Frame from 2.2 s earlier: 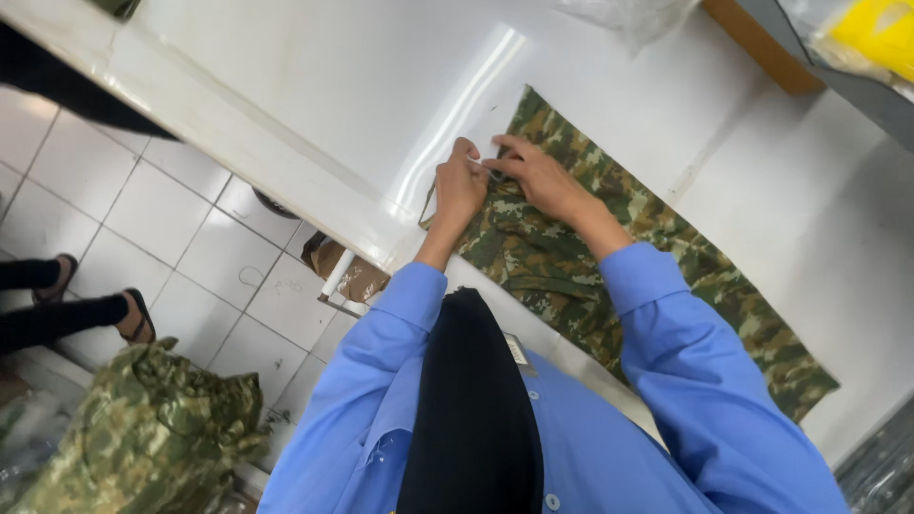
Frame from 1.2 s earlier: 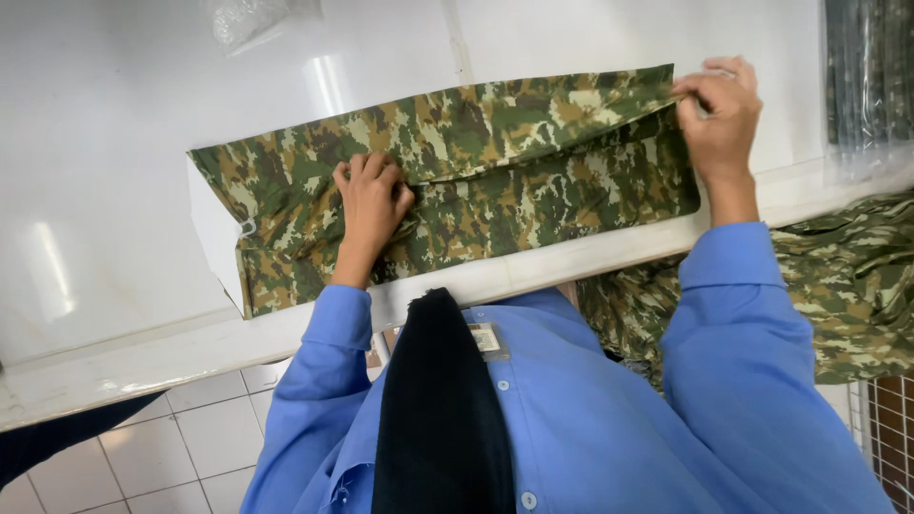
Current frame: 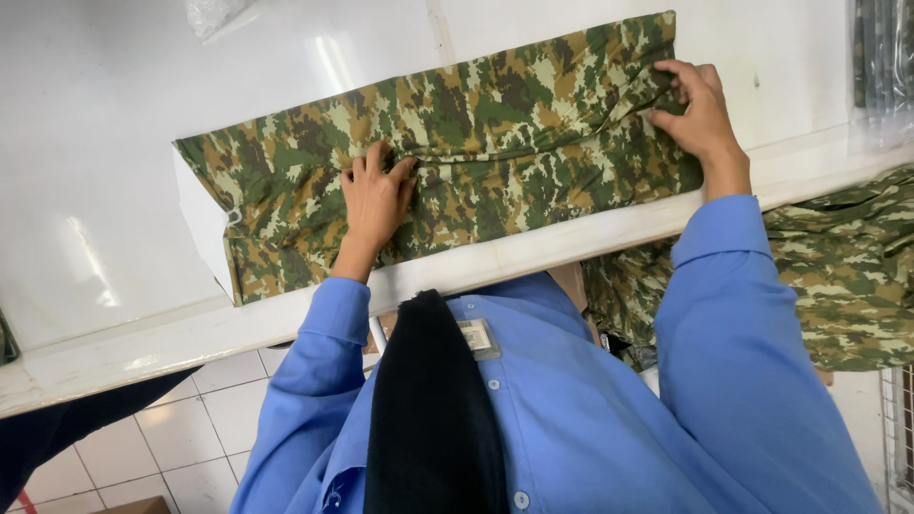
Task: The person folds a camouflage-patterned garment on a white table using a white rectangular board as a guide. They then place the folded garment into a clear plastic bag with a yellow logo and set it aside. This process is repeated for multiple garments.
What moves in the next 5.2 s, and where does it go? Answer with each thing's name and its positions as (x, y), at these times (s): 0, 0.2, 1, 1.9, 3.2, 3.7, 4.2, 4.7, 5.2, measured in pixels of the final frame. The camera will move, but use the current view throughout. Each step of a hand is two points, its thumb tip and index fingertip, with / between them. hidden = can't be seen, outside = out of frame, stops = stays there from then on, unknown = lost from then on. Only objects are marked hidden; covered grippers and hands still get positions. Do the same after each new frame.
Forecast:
camouflage shirt: (450, 157) (454, 155) (450, 155) (450, 151) (470, 147) (602, 97) (424, 127) (374, 113) (437, 181)
left hand: (413, 185)/(411, 166) (412, 193)/(406, 177) (398, 185)/(397, 183) (375, 189)/(372, 184) (455, 173)/(442, 149) (544, 153)/(548, 123) (526, 196)/(528, 200) (381, 234)/(380, 240) (352, 187)/(359, 204)
right hand: (654, 122)/(655, 80) (664, 81)/(665, 77) (673, 105)/(679, 98) (671, 4)/outside (678, 70)/(718, 69) outside (336, 141)/(332, 83) (493, 180)/(513, 162) (457, 95)/(471, 96)

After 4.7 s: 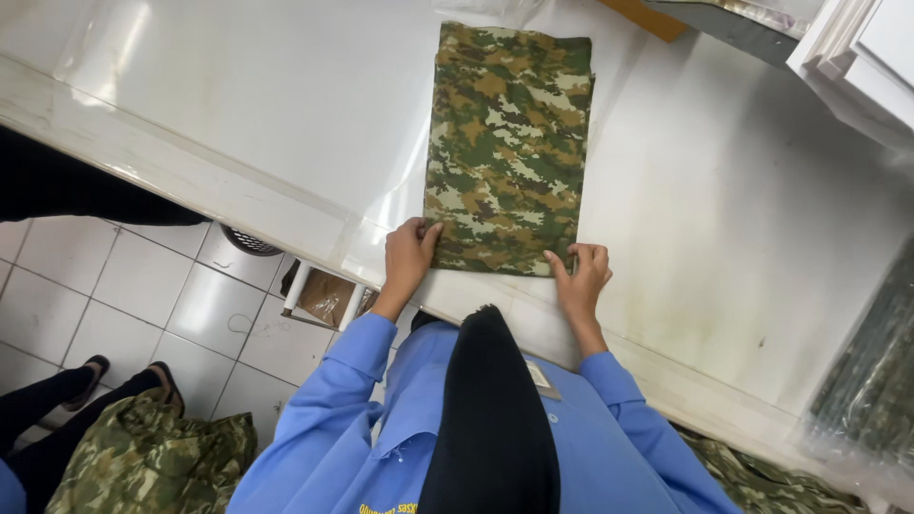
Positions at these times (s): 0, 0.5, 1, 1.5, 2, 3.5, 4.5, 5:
camouflage shirt: (508, 150) (511, 233) (506, 225) (508, 221) (508, 226) (508, 218) (565, 210) (610, 197)
white folding board: hidden hidden hidden hidden hidden hidden (480, 152) (566, 300)
left hand: (441, 234)/(433, 237) (449, 185)/(441, 200) (441, 144)/(439, 150) (450, 145)/(441, 145) (437, 118)/(451, 118) (455, 131)/(458, 128) (453, 227)/(446, 209) (552, 285)/(571, 249)
right hand: (549, 262)/(572, 261) (572, 185)/(580, 194) (571, 149)/(575, 150) (591, 188)/(589, 191) (589, 147)/(593, 154) (589, 147)/(587, 141) (524, 108)/(530, 100) (595, 251)/(618, 228)

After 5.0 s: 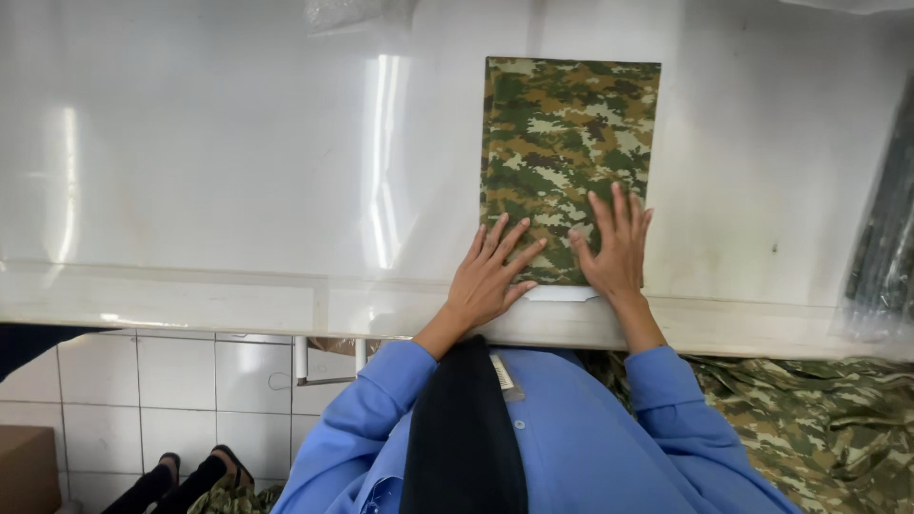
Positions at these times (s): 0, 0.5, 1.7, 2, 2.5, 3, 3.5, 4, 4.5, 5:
camouflage shirt: (568, 171) (521, 200) (519, 192) stops
clear plastic bag with yellow logo: hidden outside outside outside (553, 238) (456, 147) (420, 168) (423, 174) (420, 184) (418, 182)
left hand: (539, 288)/(544, 246) (567, 313)/(576, 272) (563, 280)/(556, 244) (589, 267)/(575, 214) (458, 213)/(461, 207) (501, 229)/(483, 181) (533, 255)/(518, 213) (511, 214)/(503, 215) (561, 282)/(556, 278) (491, 290)/(463, 265)
right hand: (571, 235)/(588, 202) (614, 236)/(620, 209) outside outside (563, 215)/(545, 214) (567, 231)/(570, 222) (543, 215)/(546, 210) (551, 241)/(563, 250) (505, 257)/(485, 232) (532, 255)/(525, 221)

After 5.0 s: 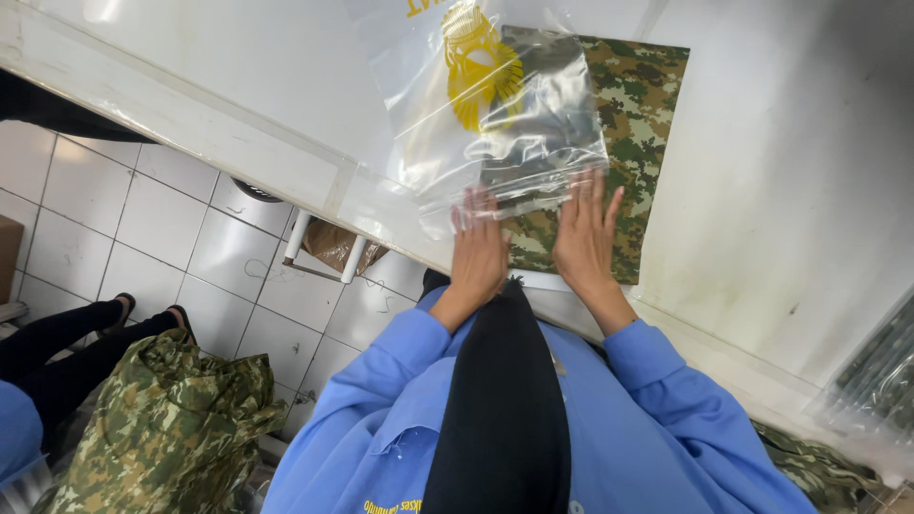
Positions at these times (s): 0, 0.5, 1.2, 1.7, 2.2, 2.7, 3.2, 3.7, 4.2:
camouflage shirt: (583, 157) (583, 157) (570, 163) (574, 192) (583, 186) (570, 182) (551, 185) (570, 177) (550, 194)
white folding board: (543, 281) (549, 283) (558, 285) (567, 314) (558, 308) (555, 308) (535, 314) (550, 305) (526, 313)
clear plastic bag with yellow logo: (483, 100) outside (494, 22) (535, 43) outside outside (598, 14) (627, 44) (567, 153)
left hand: (510, 237)/(493, 202) (456, 58)/outside (530, 112)/(525, 99) (523, 1)/outside (619, 87)/(630, 55) (662, 45)/(667, 54) (699, 150)/(683, 143) (509, 110)/(510, 104) (455, 227)/(449, 228)
right hand: (564, 219)/(572, 182) (652, 11)/outside (576, 39)/outside (618, 119)/(621, 79) (675, 148)/(707, 126) (661, 153)/(673, 137) (640, 180)/(646, 164) (664, 173)/(664, 170) (626, 263)/(625, 255)

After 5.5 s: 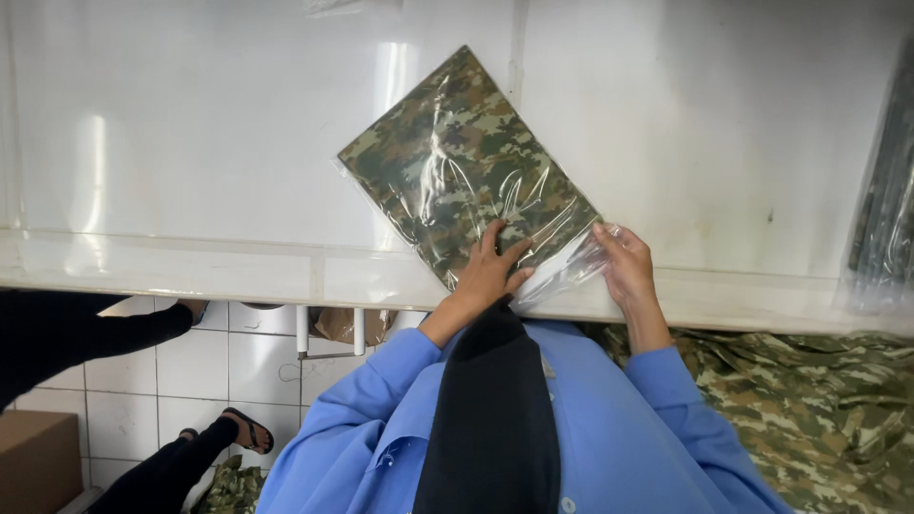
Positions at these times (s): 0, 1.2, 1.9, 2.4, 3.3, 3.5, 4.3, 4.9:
camouflage shirt: (468, 174) (532, 142) outside outside hidden hidden hidden hidden
clear plastic bag with yellow logo: (474, 183) (534, 153) outside outside hidden hidden hidden hidden
camouflage shirt: hidden hidden hidden (892, 445) (892, 445) (890, 444) (885, 439) outside
left hand: (529, 274)/(525, 247) (490, 240)/(458, 210) (621, 329)/(625, 296) (654, 323)/(651, 309) (647, 316)/(643, 298) (650, 323)/(647, 309) (755, 409)/(725, 404) outside
right hand: (605, 232)/(608, 230) (618, 242)/(654, 239) outside outside unknown

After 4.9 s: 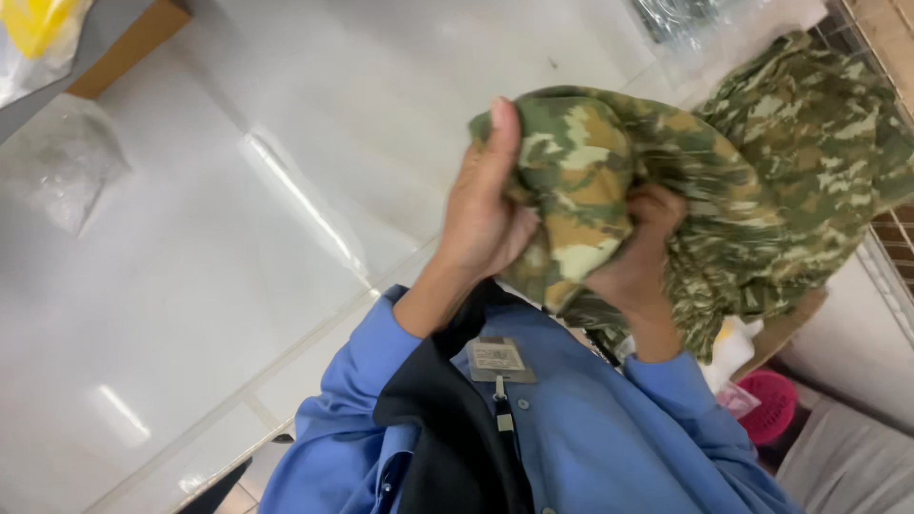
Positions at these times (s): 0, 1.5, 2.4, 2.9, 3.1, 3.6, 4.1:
camouflage shirt: (643, 186) (271, 268) (329, 187) (316, 195) (306, 203) (302, 203) (307, 226)
left hand: (503, 112)/(573, 118) outside (213, 165)/(171, 148) (208, 291)/(169, 285) (191, 313)/(152, 310) (314, 325)/(270, 318) (312, 328)/(270, 319)
right hand: (565, 245)/(621, 222) (697, 151)/(621, 113) (382, 46)/outside (457, 97)/(472, 63) (466, 100)/(468, 63) (441, 71)/(448, 31) outside

